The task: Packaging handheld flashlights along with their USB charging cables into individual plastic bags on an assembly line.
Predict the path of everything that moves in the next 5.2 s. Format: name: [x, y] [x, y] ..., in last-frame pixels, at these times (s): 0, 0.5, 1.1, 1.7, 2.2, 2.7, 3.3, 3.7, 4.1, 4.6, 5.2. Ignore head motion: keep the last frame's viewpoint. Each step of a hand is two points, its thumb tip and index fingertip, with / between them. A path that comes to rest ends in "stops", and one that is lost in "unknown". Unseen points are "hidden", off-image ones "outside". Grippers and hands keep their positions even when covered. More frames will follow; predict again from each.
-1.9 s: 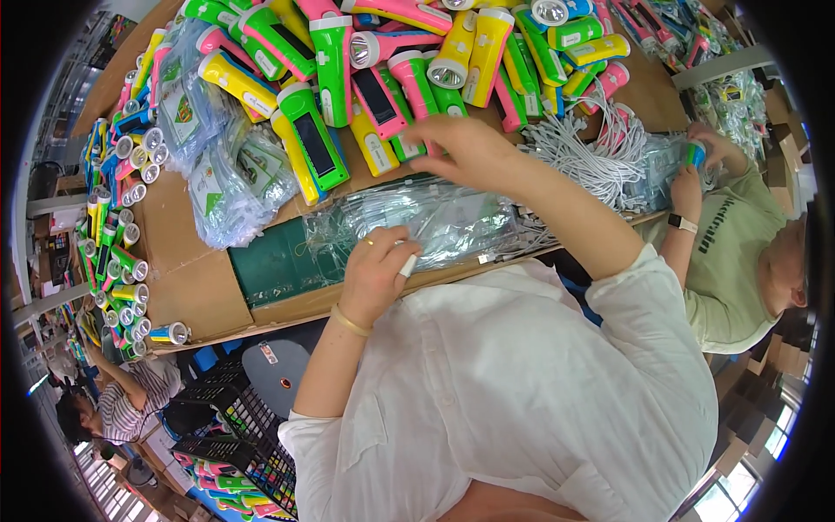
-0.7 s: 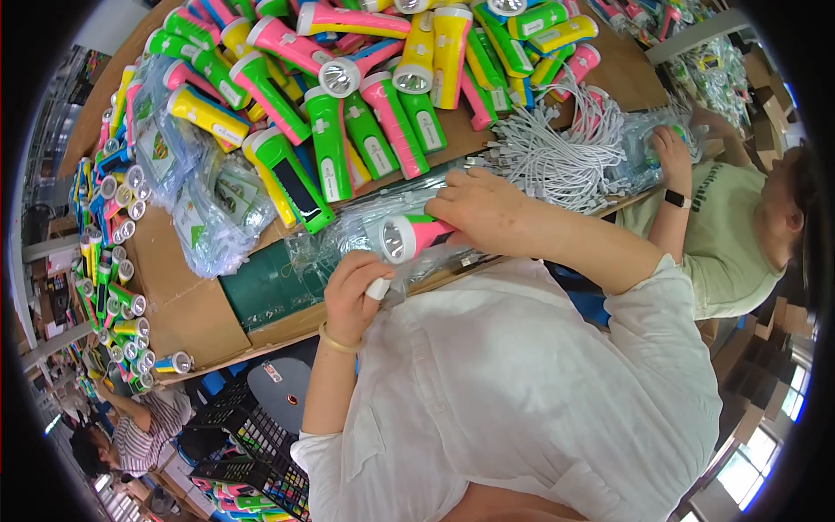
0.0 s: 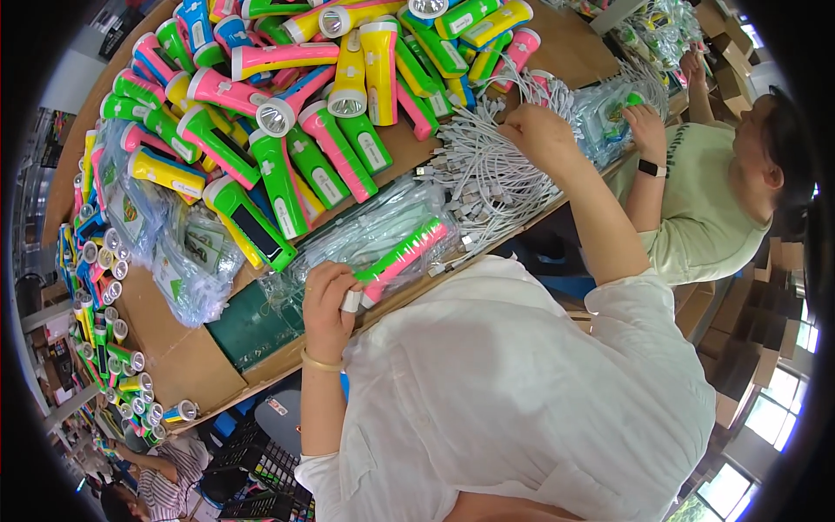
pink and green flashlight: [401, 260] [399, 259] [388, 269] [387, 271] [380, 287] [401, 270] hidden hidden hidden hidden hidden
pink and green flashlight: [278, 183] [278, 183] [278, 183] [278, 183] [278, 183] [278, 183] [278, 183] [278, 183] [278, 183] [278, 183] [300, 162]
white USB cable: hidden [513, 111] [383, 258] [368, 261] hidden hidden hidden hidden hidden hidden hidden
clear plastic bag: [395, 251] [392, 251] [376, 262] [376, 268] [369, 278] [392, 270] hidden hidden hidden hidden hidden
clear plastic bag: hidden hidden hidden hidden hidden hidden [394, 244] [384, 259] [379, 273] [377, 263] [381, 264]
left hand: [356, 288]/[351, 281] [351, 289]/[344, 283] [337, 292]/[327, 286] [334, 300]/[330, 294] [339, 303]/[332, 296] [328, 277]/[336, 270] [375, 237]/[370, 226] [355, 264]/[352, 256] [340, 285]/[334, 275] [346, 301]/[347, 285] [372, 297]/[375, 291]
right hand: [504, 129]/[512, 125] [544, 124]/[539, 140] [400, 259]/[406, 248] [384, 259]/[388, 253] [359, 298]/[350, 281] [424, 229]/[417, 217] outside [389, 240]/[385, 234] [371, 264]/[346, 271] [389, 233]/[378, 220] [310, 193]/[295, 149]

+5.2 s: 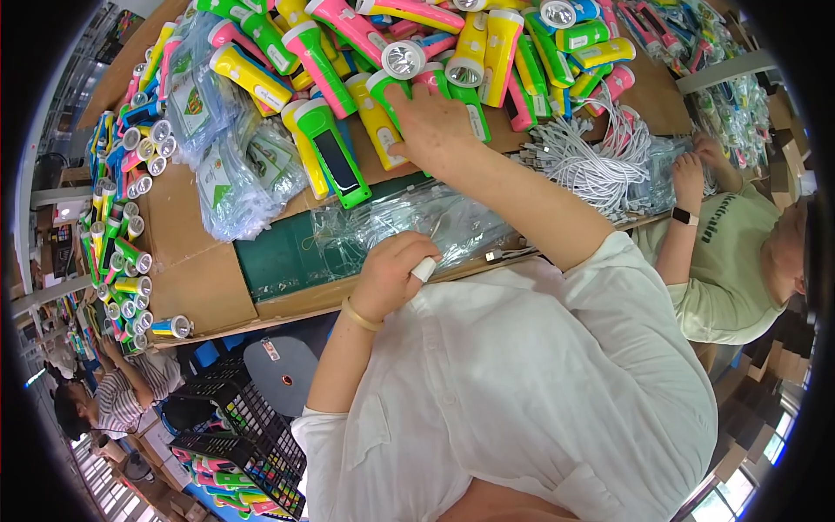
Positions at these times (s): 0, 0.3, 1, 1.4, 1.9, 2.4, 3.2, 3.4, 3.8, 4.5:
pink and green flashlight: [397, 112] [419, 145] [454, 234] [465, 238] [462, 235] [463, 236] [440, 252] [452, 241] [488, 193] hidden
white USB cable: hidden hidden hidden hidden [609, 111] [503, 197] hidden hidden hidden hidden
clear plastic bag: [446, 232] [450, 235] [445, 243] [458, 230] [456, 228] [456, 228] [436, 237] [442, 235] [473, 195] hidden
left hand: [426, 263]/[433, 256] [419, 264]/[425, 256] [410, 264]/[409, 256] [414, 251]/[410, 241] [412, 251]/[406, 243] [413, 245]/[403, 238] [396, 252]/[395, 243] [376, 255]/[371, 250] [389, 239]/[392, 234] [434, 220]/[432, 211]
right hand: [395, 145]/[396, 99] [425, 173]/[416, 115] [476, 239]/[455, 212] [520, 174]/[519, 152] [613, 135]/[611, 129] [539, 187]/[545, 194] [416, 254]/[413, 236] [461, 224]/[461, 214] [551, 136]/[544, 139] [455, 214]/[452, 203]

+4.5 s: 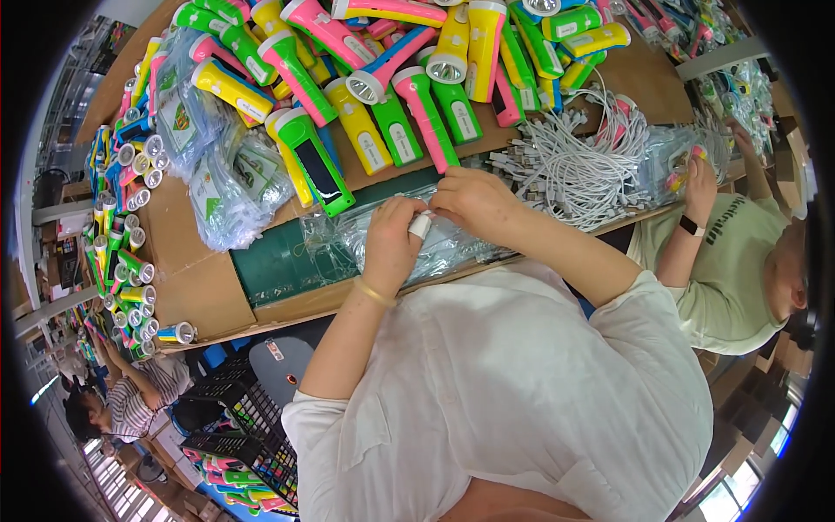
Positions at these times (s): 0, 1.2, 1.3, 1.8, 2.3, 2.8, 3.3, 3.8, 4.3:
green and yellow flashlight: [314, 162] [314, 162] [315, 160] [398, 172] [444, 238] [458, 239] [455, 239] [445, 240] [425, 262]
white USB cable: hidden hidden hidden hidden hidden hidden [668, 90] [465, 219] hidden
clear plastic bag: [441, 238] [429, 237] [427, 238] [444, 244] [432, 236] [452, 228] [448, 230] [437, 231] [423, 245]
left hand: [422, 222]/[419, 213] [406, 272]/[418, 259] [419, 283]/[437, 273] [411, 274]/[416, 264] [412, 272]/[410, 266] [410, 252]/[405, 245] [404, 251]/[399, 243] [399, 254]/[392, 246] [385, 263]/[388, 251]
right hand: [443, 214]/[439, 204] [353, 196]/[347, 149] [315, 187]/[322, 126] [398, 195]/[385, 149] [475, 236]/[452, 221] [581, 149]/[584, 144] [686, 112]/[672, 117] [492, 228]/[504, 226] [405, 262]/[398, 242]

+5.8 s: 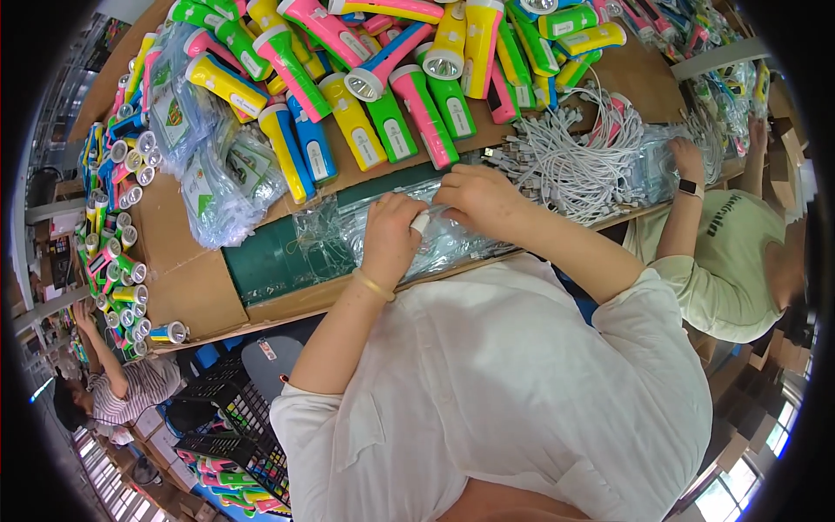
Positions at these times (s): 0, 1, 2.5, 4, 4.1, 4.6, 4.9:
pink and green flashlight: [424, 116] [424, 116] [462, 160] [442, 227] [441, 228] [431, 237] [413, 243]
white USB cable: hidden hidden hidden [542, 149] [525, 157] [430, 217] hidden
clear plastic bag: [441, 235] [428, 229] [437, 231] [435, 222] [433, 222] [425, 228] [415, 237]
left hand: [414, 224]/[423, 210] [382, 258]/[387, 245] [402, 261]/[401, 250] [392, 249]/[385, 241] [393, 249]/[385, 241] [372, 253]/[365, 244] [375, 263]/[374, 251]
right hand: [450, 216]/[442, 201] [457, 213]/[446, 204] [449, 184]/[451, 142] [579, 168]/[583, 163] [572, 177]/[575, 169] [461, 226]/[472, 214] [399, 265]/[394, 237]

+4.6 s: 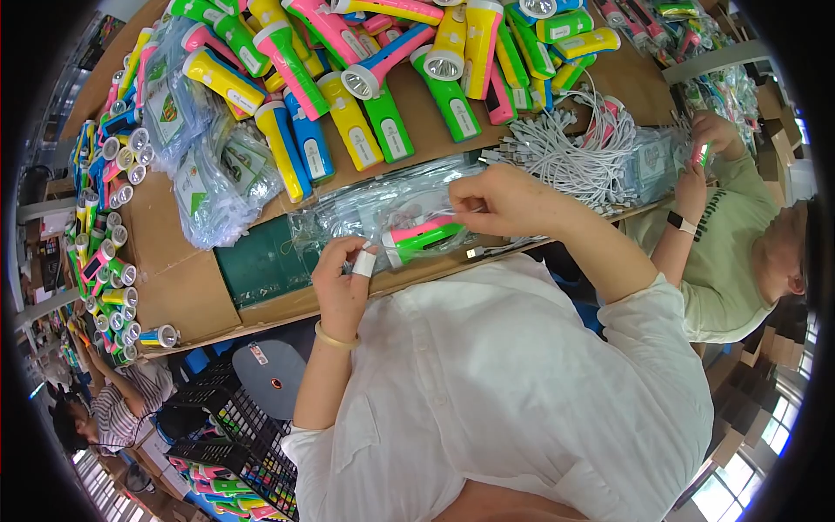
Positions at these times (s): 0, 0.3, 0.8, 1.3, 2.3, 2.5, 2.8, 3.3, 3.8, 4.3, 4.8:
pink and green flashlight: [431, 236] [414, 241] [437, 237] [574, 37] hidden hidden hidden hidden hidden hidden hidden
yellow and pink flashlight: [479, 50] [479, 50] [479, 50] [479, 50] [479, 50] [479, 50] [479, 50] [479, 50] [465, 67] [444, 191] [417, 208]
clear plastic bag: [424, 227] [414, 236] [425, 234] [582, 31] hidden hidden hidden hidden hidden hidden hidden
clear plastic bag: hidden hidden hidden [432, 214] [426, 218] [426, 231] [427, 234] [433, 217] [435, 217] [432, 230] [432, 237]
left hand: [370, 252]/[364, 243] [373, 262]/[372, 250] [360, 260]/[359, 254] [384, 224]/[384, 212] [379, 229]/[379, 219] [379, 233]/[380, 220] [378, 241]/[376, 225] [400, 272]/[413, 263] [408, 256]/[413, 247] [404, 255]/[412, 244] [411, 266]/[418, 257]
right hand: [461, 224]/[472, 213] [399, 264]/[394, 235] [468, 210]/[470, 199] [631, 37]/[620, 32] [447, 200]/[446, 195] [422, 222]/[401, 216] [415, 229]/[402, 224] [479, 96]/[482, 66] [461, 72]/[479, 23] [459, 222]/[447, 170] [429, 239]/[408, 185]

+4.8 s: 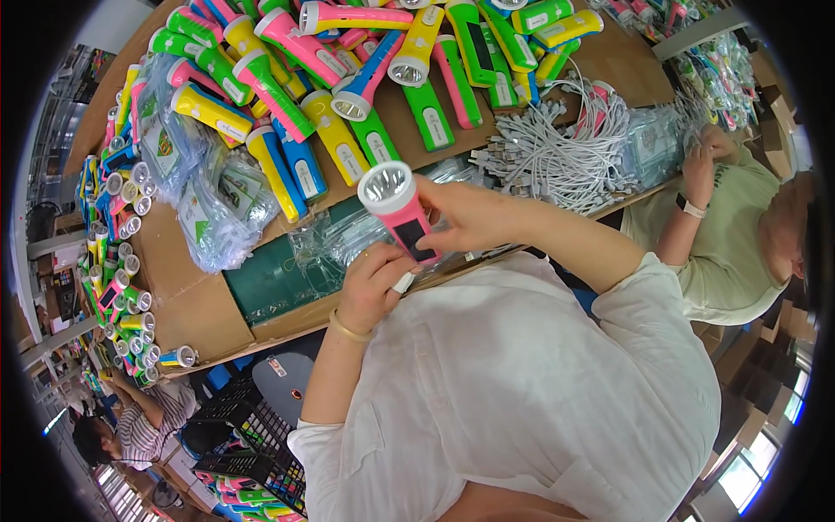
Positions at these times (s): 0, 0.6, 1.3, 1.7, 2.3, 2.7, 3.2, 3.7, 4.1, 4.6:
yellow and pink flashlight: [406, 219] [426, 244] [442, 236] [441, 236] [434, 240] [417, 247] [441, 240] hidden hidden hidden
white USB cable: hidden hidden [566, 122] [542, 142] [440, 218] hidden hidden hidden hidden hidden
clear plastic bag: [428, 245] [422, 233] [435, 227] [434, 230] [426, 234] [415, 243] [431, 239] hidden hidden hidden
clear plastic bag: hidden hidden hidden hidden hidden hidden hidden [442, 217] [440, 229] [416, 232]
left hand: [410, 275]/[415, 266] [398, 259]/[393, 251] [391, 261]/[383, 253] [396, 260]/[388, 253] [376, 262]/[365, 252] [379, 266]/[375, 257] [359, 262]/[356, 257] [417, 208]/[418, 192] [410, 216]/[413, 206] [378, 246]/[374, 236]
right hand: [422, 249]/[396, 198] [446, 234]/[432, 215] [568, 130]/[569, 125] [590, 136]/[583, 136] [466, 215]/[476, 212] [400, 269]/[392, 242] [476, 214]/[478, 203] outside [450, 192]/[439, 174] [433, 217]/[426, 209]

